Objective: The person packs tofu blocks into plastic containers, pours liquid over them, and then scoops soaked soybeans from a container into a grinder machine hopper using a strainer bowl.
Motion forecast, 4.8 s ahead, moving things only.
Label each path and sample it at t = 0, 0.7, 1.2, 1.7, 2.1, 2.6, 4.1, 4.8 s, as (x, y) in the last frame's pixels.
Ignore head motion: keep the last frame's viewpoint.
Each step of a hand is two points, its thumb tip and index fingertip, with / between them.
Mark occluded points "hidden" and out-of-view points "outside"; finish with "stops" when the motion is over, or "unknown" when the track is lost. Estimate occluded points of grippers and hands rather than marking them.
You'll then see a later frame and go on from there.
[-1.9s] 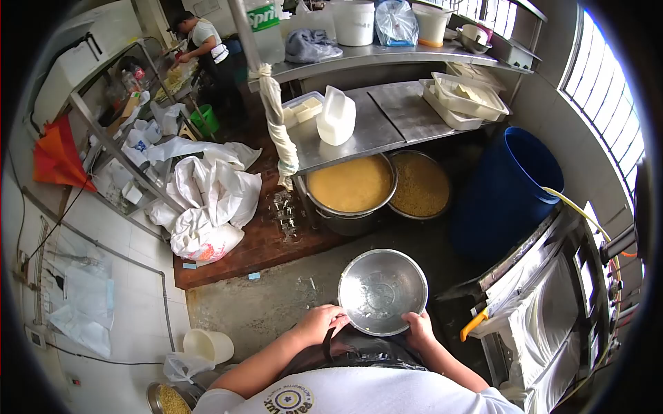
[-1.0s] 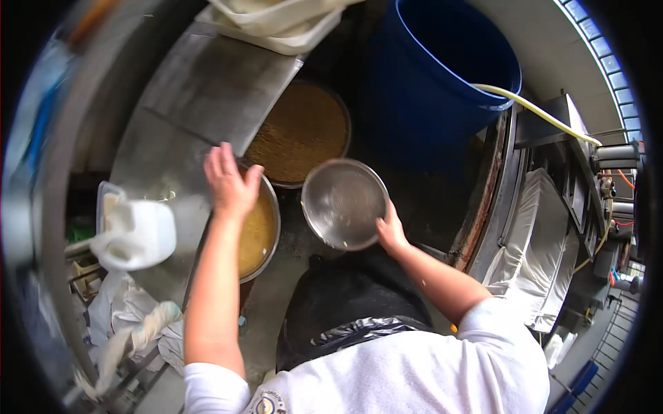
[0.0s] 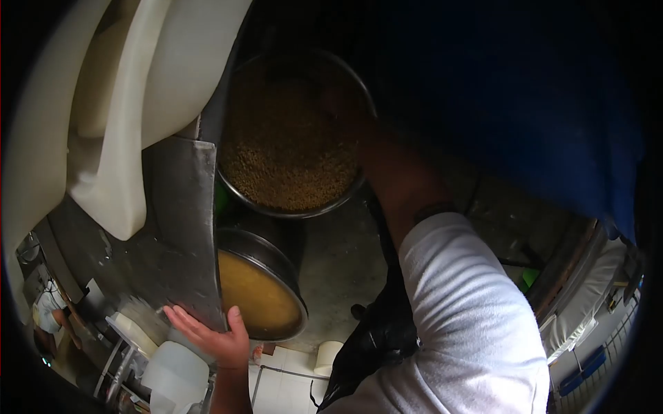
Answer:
metal strainer bowl: (295, 88) (288, 118) (375, 311) (360, 407) outside outside outside outside
left hand: (229, 308)/(177, 306) (230, 310)/(174, 310) (256, 368)/(203, 369) outside outside outside outside outside
right hand: (315, 90)/(317, 74) (323, 124)/(325, 119) (420, 314)/(408, 294) (387, 406)/(373, 401) outside outside outside outside

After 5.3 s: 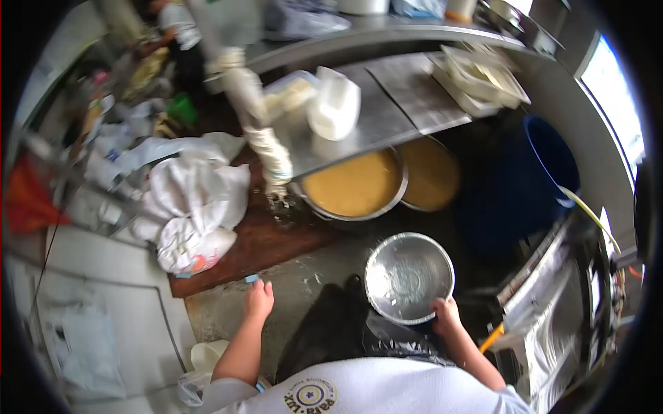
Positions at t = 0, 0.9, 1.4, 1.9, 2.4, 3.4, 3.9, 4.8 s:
metal strainer bowl: (409, 278) (465, 162) (447, 156) (436, 159) (451, 180) (246, 375) outside outside
left hand: (271, 284)/(264, 288) (421, 137)/(419, 114) (421, 137)/(420, 116) (422, 137)/(421, 115) (425, 138)/(417, 117) outside outside outside
right hand: (431, 304)/(433, 288) (470, 174)/(478, 165) (452, 161)/(456, 156) (445, 170)/(445, 173) (465, 196)/(463, 192) (270, 367)/(255, 356) (172, 402)/(164, 395) outside

